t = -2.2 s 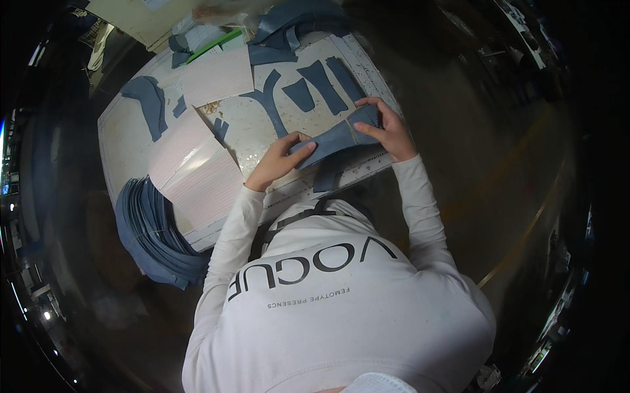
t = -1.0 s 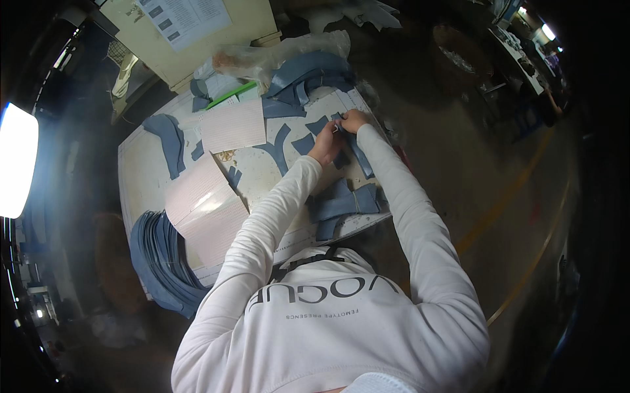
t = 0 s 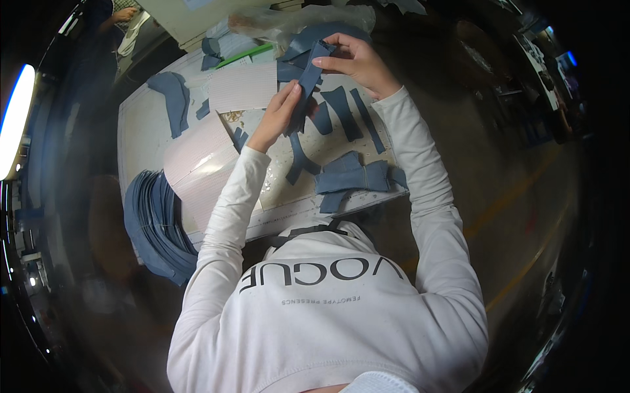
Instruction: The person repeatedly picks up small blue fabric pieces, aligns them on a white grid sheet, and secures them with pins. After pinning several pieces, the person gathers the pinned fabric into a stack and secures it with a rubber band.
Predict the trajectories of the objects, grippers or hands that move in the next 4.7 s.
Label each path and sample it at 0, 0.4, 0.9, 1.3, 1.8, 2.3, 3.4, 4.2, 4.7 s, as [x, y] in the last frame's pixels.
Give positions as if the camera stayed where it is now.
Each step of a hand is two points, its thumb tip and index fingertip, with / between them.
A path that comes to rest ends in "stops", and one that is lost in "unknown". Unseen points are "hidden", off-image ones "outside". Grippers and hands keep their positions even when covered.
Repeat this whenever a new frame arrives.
stack of narrow blue fabric strips: [308, 84] [255, 170] [255, 185] [246, 194] stops
white grid sticker sheet: [243, 86] [243, 86] [247, 86] [233, 67] [206, 181] stops
left hand: [296, 83]/[314, 91] [246, 182]/[245, 184] [237, 198]/[229, 196] [229, 197]/[232, 193] [237, 183]/[245, 181] [240, 185]/[245, 182] [240, 187]/[249, 185] [240, 188]/[244, 187] [238, 189]/[244, 187]
right hand: [314, 64]/[315, 50] [270, 146]/[270, 138] [275, 84]/[285, 79] [266, 68]/[267, 60] [233, 164]/[233, 154] [248, 182]/[244, 177] [246, 183]/[234, 170] [245, 186]/[227, 171] [244, 186]/[225, 169]

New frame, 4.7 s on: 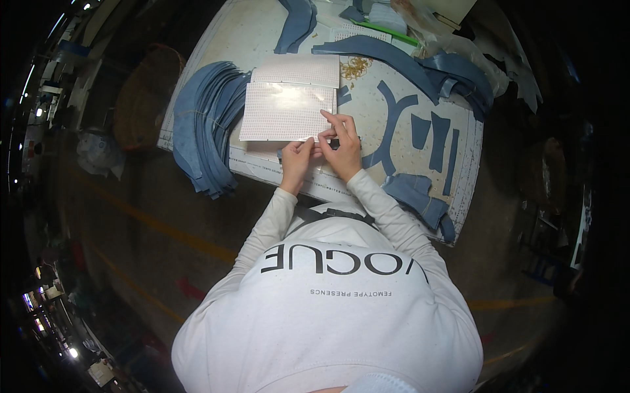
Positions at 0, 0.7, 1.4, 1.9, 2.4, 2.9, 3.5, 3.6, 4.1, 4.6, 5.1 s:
stack of narrow blue fabric strips: [319, 149] [319, 149] [345, 143] [343, 144] [341, 142] [340, 143] [342, 145] [342, 144] [341, 144] stops
left hand: [310, 138]/[315, 140] [312, 141]/[316, 152] [349, 149]/[349, 138] [349, 147]/[347, 141] [348, 145]/[346, 139] [349, 148]/[347, 140] [350, 149]/[347, 140] [350, 148]/[346, 139] stops
right hand: [322, 139]/[319, 113] [344, 136]/[344, 120] [358, 143]/[360, 140] [358, 144]/[355, 140] [365, 138]/[368, 111] [359, 141]/[354, 118] [361, 137]/[360, 118] [364, 138]/[364, 117] [359, 145]/[358, 116] [360, 141]/[362, 117] [363, 139]/[358, 109]

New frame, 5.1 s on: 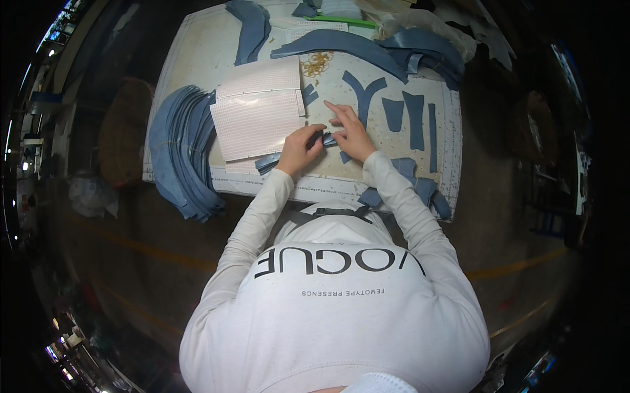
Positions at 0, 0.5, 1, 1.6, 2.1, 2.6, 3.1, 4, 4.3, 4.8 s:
stack of narrow blue fabric strips: [313, 144] [316, 143] [317, 144] [313, 142] [316, 142] [262, 167] stops
white grid sticker sheet: [256, 125] [256, 125] [256, 125] [256, 125] [256, 125] [256, 125] [246, 143] [256, 117] [260, 113] [261, 112]
left hand: [324, 142]/[322, 133] [325, 144]/[322, 135] [327, 149]/[323, 138] [324, 143]/[321, 136] [320, 130]/[318, 114] [294, 127]/[297, 127] [240, 148]/[245, 148] [282, 136]/[287, 134] [288, 132]/[292, 132] [286, 132]/[290, 133]
right hand: [338, 134]/[326, 105] [340, 131]/[327, 103] [338, 136]/[320, 111] [342, 128]/[339, 113] [323, 133]/[322, 125] [344, 97]/[339, 93] [330, 100]/[330, 90] [303, 110]/[299, 99] [298, 132]/[298, 126] [298, 132]/[298, 126]

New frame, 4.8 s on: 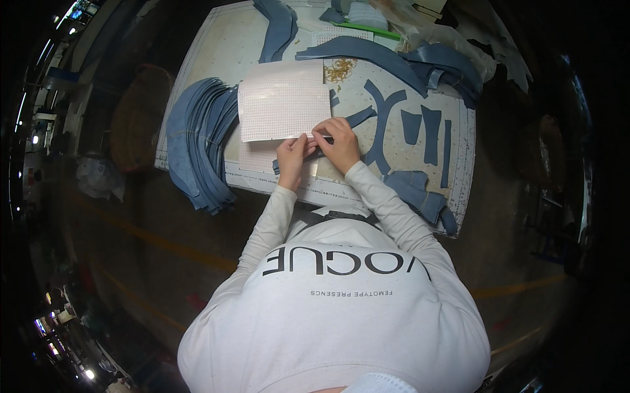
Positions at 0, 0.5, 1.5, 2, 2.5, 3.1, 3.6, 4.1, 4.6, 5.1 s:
stack of narrow blue fabric strips: [277, 166] [277, 166] [277, 166] [277, 166] [277, 166] [327, 152] [329, 150] [330, 149] [337, 148] [339, 148]
left hand: [304, 134]/[308, 135] [302, 133]/[307, 136] [303, 135]/[305, 137] [303, 135]/[307, 138] [299, 133]/[304, 137] [337, 150]/[335, 141] [340, 151]/[339, 142] [340, 150]/[338, 141] [334, 145]/[338, 137] [340, 148]/[338, 140]
right hand: [317, 135]/[317, 130] [315, 134]/[311, 118] [312, 138]/[299, 115] [313, 137]/[306, 107] [309, 134]/[297, 107] [353, 142]/[355, 139] [352, 142]/[353, 139] [353, 141]/[351, 134] [349, 143]/[345, 117] [351, 142]/[351, 121]

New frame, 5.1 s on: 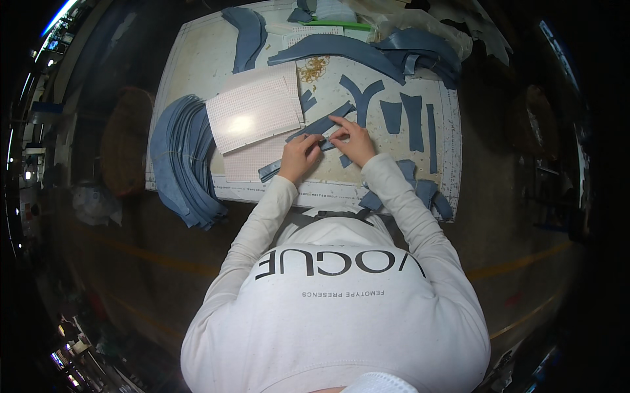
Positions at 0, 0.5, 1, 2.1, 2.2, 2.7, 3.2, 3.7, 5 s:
stack of narrow blue fabric strips: [322, 147] [322, 147] [313, 149] [314, 149] [314, 150] [312, 148] [308, 151] [289, 164] [289, 164]
thin bunch of narrow blue fabric strips: [322, 124] [322, 124] [322, 124] [322, 124] [322, 124] [322, 124] [322, 124] [322, 124] [304, 133]
left hand: [323, 148]/[320, 140] [321, 145]/[320, 139] [323, 149]/[320, 142] [326, 152]/[320, 141] [324, 150]/[320, 140] [322, 147]/[318, 138] [315, 139]/[309, 123] [320, 139]/[314, 119] [282, 137]/[285, 141]
right hand: [334, 140]/[330, 119] [335, 141]/[329, 110] [337, 136]/[333, 106] [336, 137]/[315, 112] [336, 136]/[319, 109] [333, 130]/[324, 109] [318, 139]/[316, 126] [343, 103]/[341, 95] [319, 115]/[315, 105]

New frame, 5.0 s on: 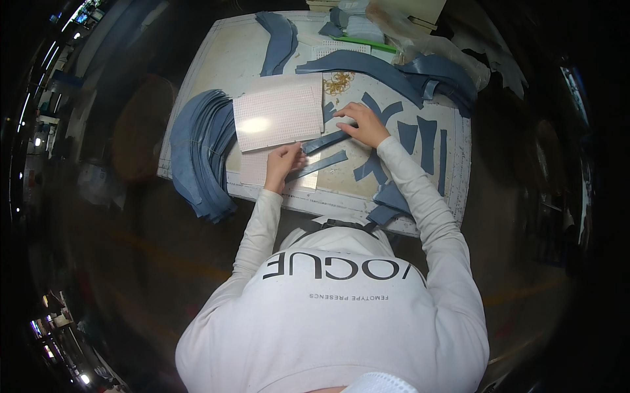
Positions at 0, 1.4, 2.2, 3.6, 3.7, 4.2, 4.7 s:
stack of narrow blue fabric strips: [315, 166] [315, 166] [295, 176] [297, 178] [296, 175] [295, 175] [318, 169]
thin bunch of narrow blue fabric strips: [327, 140] [342, 134] stops
left hand: [301, 144]/[302, 149] [283, 129]/[288, 129] [343, 163]/[340, 156] [340, 165]/[338, 159] [340, 163]/[337, 157] [339, 162]/[336, 149] [302, 180]/[300, 171]
right hand: [339, 127]/[336, 117] [292, 129]/[287, 118] [350, 156]/[351, 154] [345, 154]/[341, 145] [348, 150]/[345, 139] [344, 150]/[342, 144] [339, 166]/[336, 158]

